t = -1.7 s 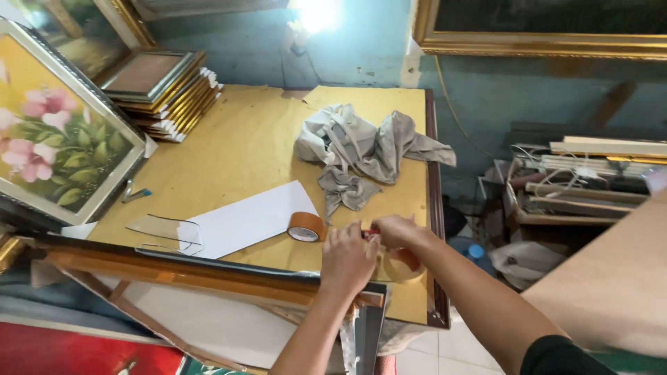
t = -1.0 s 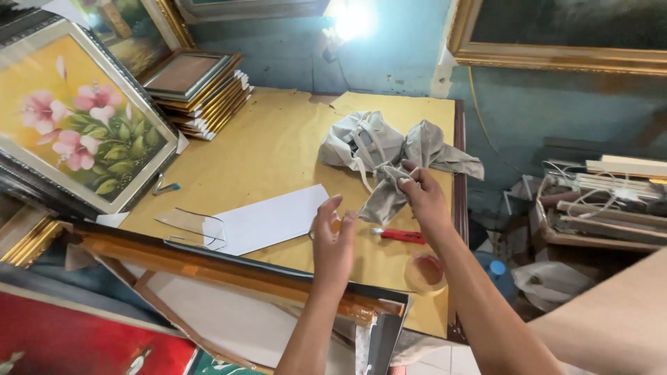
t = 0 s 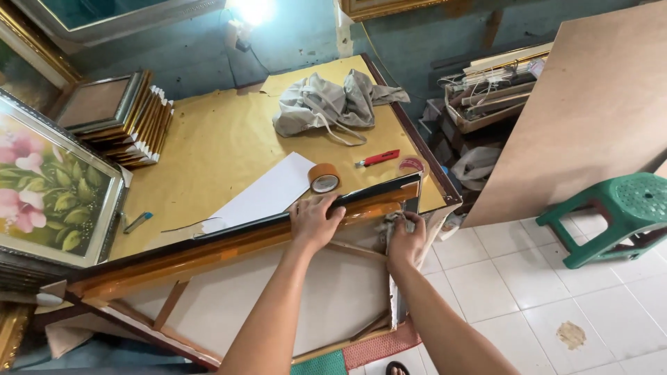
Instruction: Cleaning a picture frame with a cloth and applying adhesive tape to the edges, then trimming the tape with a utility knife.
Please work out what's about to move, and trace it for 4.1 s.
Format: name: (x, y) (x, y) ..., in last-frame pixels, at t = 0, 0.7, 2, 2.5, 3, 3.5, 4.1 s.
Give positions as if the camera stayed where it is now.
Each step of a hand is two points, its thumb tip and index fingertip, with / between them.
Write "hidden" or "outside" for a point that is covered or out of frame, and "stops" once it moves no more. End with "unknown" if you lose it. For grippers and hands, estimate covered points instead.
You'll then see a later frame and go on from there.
small grey cloth: (396, 222) (389, 234) (327, 237) (335, 244) (353, 234) (334, 256) (266, 257)
left hand: (344, 212)/(338, 200) (339, 213)/(337, 197) (290, 215)/(289, 214) (287, 214)/(286, 212) (289, 213)/(289, 212) (270, 218)/(270, 203) (213, 242)/(220, 225)
right hand: (399, 221)/(405, 219) (393, 232)/(395, 224) (331, 244)/(322, 228) (345, 234)/(347, 238) (359, 224)/(359, 229) (336, 250)/(351, 254) (276, 252)/(275, 255)

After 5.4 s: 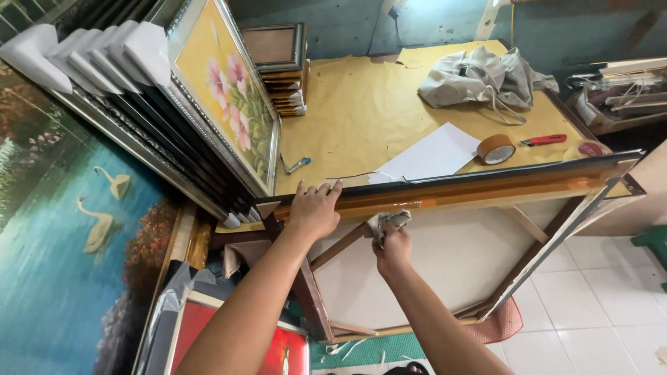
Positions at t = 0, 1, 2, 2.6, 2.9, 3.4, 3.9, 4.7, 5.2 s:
small grey cloth: (387, 224) (365, 245) (329, 233) (298, 253) (294, 251) (316, 249) (318, 232) (305, 226) (367, 221)
left hand: (335, 214)/(340, 186) (328, 217)/(336, 188) (284, 209)/(294, 191) (277, 218)/(290, 193) (274, 219)/(289, 194) (266, 221)/(289, 194) (264, 221)/(287, 195) (277, 218)/(290, 193) (278, 221)/(289, 194)
right hand: (384, 228)/(383, 226) (357, 262)/(365, 244) (321, 236)/(322, 227) (298, 271)/(304, 239) (290, 261)/(295, 240) (309, 258)/(314, 243) (323, 244)/(318, 229) (303, 236)/(301, 226) (370, 231)/(369, 217)

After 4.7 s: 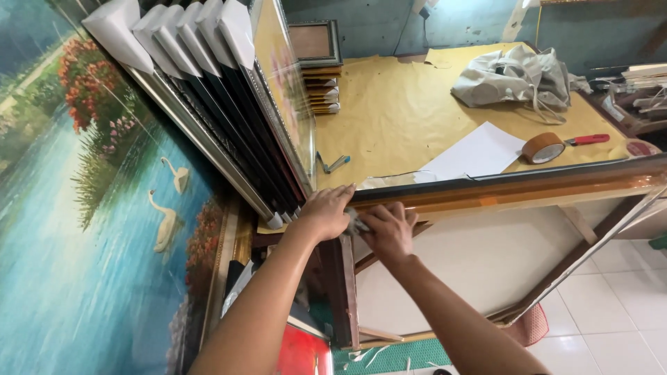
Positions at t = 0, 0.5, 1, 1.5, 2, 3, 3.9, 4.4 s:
small grey cloth: (356, 221) (422, 216) (414, 220) (540, 205) (499, 207) outside (626, 138) (626, 138)
tan tape roll with pink core: (641, 150) (641, 150) (641, 150) (641, 150) (641, 150) (641, 150) (649, 149) outside
left hand: (345, 210)/(354, 184) (347, 212)/(354, 185) (424, 230)/(423, 203) (439, 227)/(423, 213) (537, 211)/(517, 193) outside outside outside
right hand: (363, 230)/(362, 219) (433, 225)/(432, 210) (411, 229)/(415, 221) (558, 219)/(565, 204) (519, 218)/(525, 208) outside outside outside

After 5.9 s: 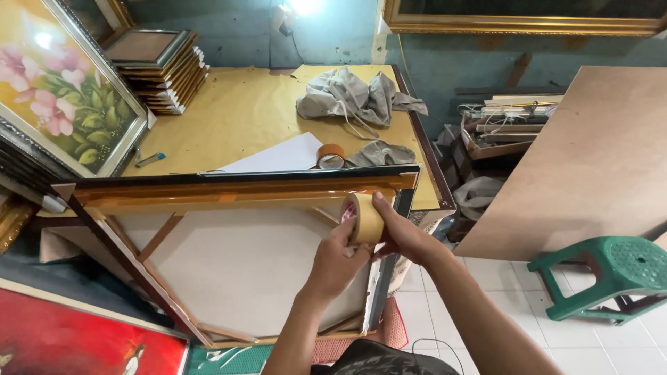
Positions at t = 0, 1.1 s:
tan tape roll with pink core: (362, 218) (307, 214)
left hand: (368, 246)/(363, 215) (305, 226)/(307, 225)
right hand: (369, 193)/(353, 217) (304, 235)/(317, 203)

